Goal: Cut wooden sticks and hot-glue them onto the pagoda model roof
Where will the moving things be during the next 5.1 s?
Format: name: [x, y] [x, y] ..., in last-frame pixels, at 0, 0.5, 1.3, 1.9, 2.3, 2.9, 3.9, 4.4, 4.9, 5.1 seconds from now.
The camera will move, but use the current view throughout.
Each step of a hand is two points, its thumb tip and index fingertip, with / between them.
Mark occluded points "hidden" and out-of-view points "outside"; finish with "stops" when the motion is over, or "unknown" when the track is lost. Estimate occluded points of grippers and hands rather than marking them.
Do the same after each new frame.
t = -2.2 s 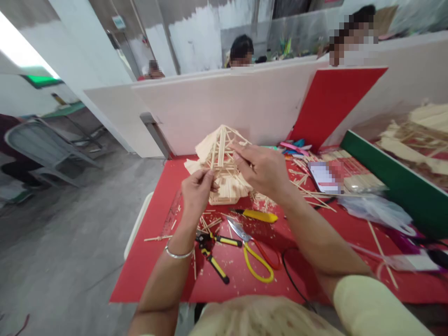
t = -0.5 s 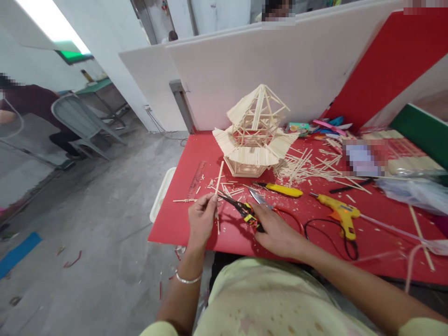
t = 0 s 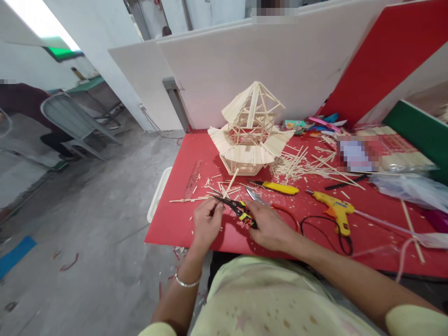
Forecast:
thin wooden stick: [229, 188] [233, 188] [219, 188] [209, 188] [228, 191] [240, 197] [243, 201] stops
black and yellow pliers: [240, 211] [243, 213] [243, 222] [229, 201] [237, 213] stops
scissors with yellow and red handles: [264, 205] [264, 205] [264, 205] [264, 205] [266, 210] [265, 209] [258, 202] [255, 202] stops
left hand: [222, 204]/[226, 211] [225, 205]/[225, 218] [226, 197]/[219, 179] [212, 190]/[211, 182] [229, 192]/[231, 188] [242, 192]/[241, 194] [244, 189]/[243, 195] [242, 193]/[240, 198] [241, 192]/[241, 199] unknown
right hand: [252, 226]/[241, 205] [254, 227]/[243, 211] [264, 249]/[238, 234] [231, 211]/[237, 190] [275, 219]/[273, 206] [256, 218]/[256, 197] [251, 211]/[247, 201] stops

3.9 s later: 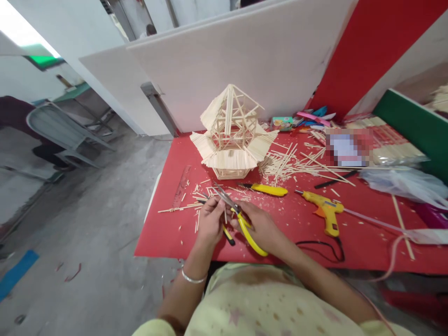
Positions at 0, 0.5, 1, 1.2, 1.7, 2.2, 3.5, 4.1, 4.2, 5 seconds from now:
thin wooden stick: [225, 211] [223, 212] [223, 212] [223, 212] [224, 213] [220, 213] [222, 205] [209, 210] [206, 214] [196, 226]
scissors with yellow and red handles: [239, 213] [236, 213] [236, 212] [237, 211] [234, 212] [232, 213] [239, 209] [234, 216] [232, 218] [219, 223]
right hand: [235, 220]/[232, 208] [232, 223]/[229, 208] [235, 220]/[229, 207] [234, 220]/[231, 206] [231, 220]/[230, 208] [230, 224]/[227, 213] [234, 221]/[235, 201] [239, 219]/[231, 200] [236, 220]/[228, 201] [230, 223]/[223, 204]

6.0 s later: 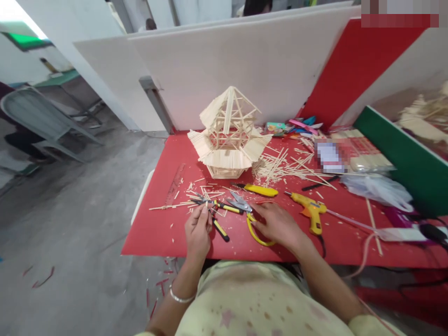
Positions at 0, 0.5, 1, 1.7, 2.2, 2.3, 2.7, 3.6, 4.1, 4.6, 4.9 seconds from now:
thin wooden stick: [206, 206] [214, 199] [215, 208] [207, 209] [209, 204] [215, 200] [222, 189] [225, 124] [224, 118] [225, 115] [219, 119]
yellow utility knife: [259, 189] [249, 189] [233, 205] [233, 208] [244, 196] [248, 191] [258, 193] stops
yellow hot glue gun: [311, 207] [311, 207] [311, 207] [311, 207] [311, 207] [311, 207] [320, 180] [361, 53] [287, 67] [275, 73] [264, 74]
left hand: [209, 207]/[213, 205] [217, 201]/[220, 199] [216, 203]/[220, 206] [213, 205]/[218, 205] [214, 204]/[219, 205] [215, 201]/[220, 201] [227, 197]/[228, 195] [224, 132]/[219, 137] [227, 126]/[219, 136] [228, 123]/[220, 133] [224, 126]/[217, 135]
right hand: [256, 216]/[253, 204] [249, 197]/[248, 188] [242, 211]/[233, 198] [239, 215]/[230, 201] [248, 202]/[242, 191] [248, 192]/[244, 187] unknown

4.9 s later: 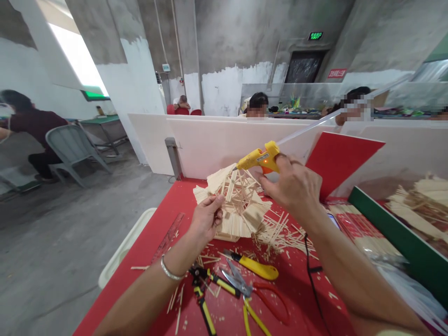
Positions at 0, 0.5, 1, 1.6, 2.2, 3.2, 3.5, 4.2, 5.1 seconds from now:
yellow hot glue gun: [262, 158] [263, 157] [264, 157] [263, 157] [262, 157] [254, 157] [254, 157] [252, 156] [247, 153]
right hand: [262, 171]/[275, 158] [263, 169]/[275, 156] [264, 169]/[276, 156] [266, 170]/[276, 156] [265, 169]/[275, 155] [261, 169]/[265, 153] [260, 168]/[264, 152] [261, 166]/[263, 152] [259, 162]/[258, 151]

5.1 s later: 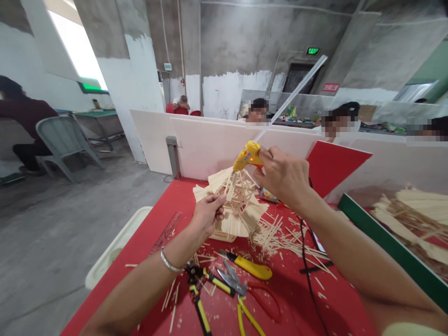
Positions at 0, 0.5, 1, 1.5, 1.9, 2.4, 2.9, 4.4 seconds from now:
thin wooden stick: [227, 189] [227, 188] [226, 188] [227, 188] [226, 191] [226, 189] [227, 186] [231, 180]
yellow hot glue gun: [249, 155] [250, 154] [249, 155] [249, 154] [249, 160] [245, 166] [251, 161] [255, 158]
right hand: [261, 164]/[260, 154] [261, 164]/[261, 154] [261, 164]/[261, 153] [262, 163]/[261, 154] [258, 169]/[260, 159] [255, 175]/[255, 163] [262, 171]/[264, 158] [265, 168]/[264, 154]

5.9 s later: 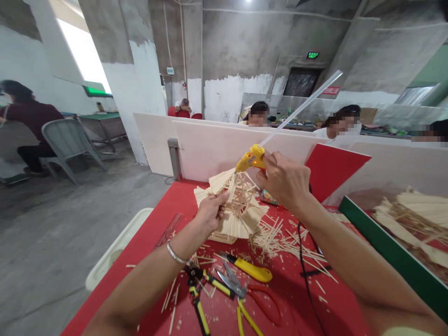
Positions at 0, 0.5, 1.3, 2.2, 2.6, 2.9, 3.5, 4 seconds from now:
yellow hot glue gun: [253, 159] [252, 158] [252, 160] [252, 159] [251, 159] [250, 160] [251, 159] [294, 185]
right hand: [263, 167]/[264, 158] [264, 167]/[263, 156] [263, 168]/[262, 155] [264, 168]/[262, 154] [263, 168]/[262, 153] [261, 169]/[260, 155] [262, 168]/[261, 153] [296, 211]/[309, 194]

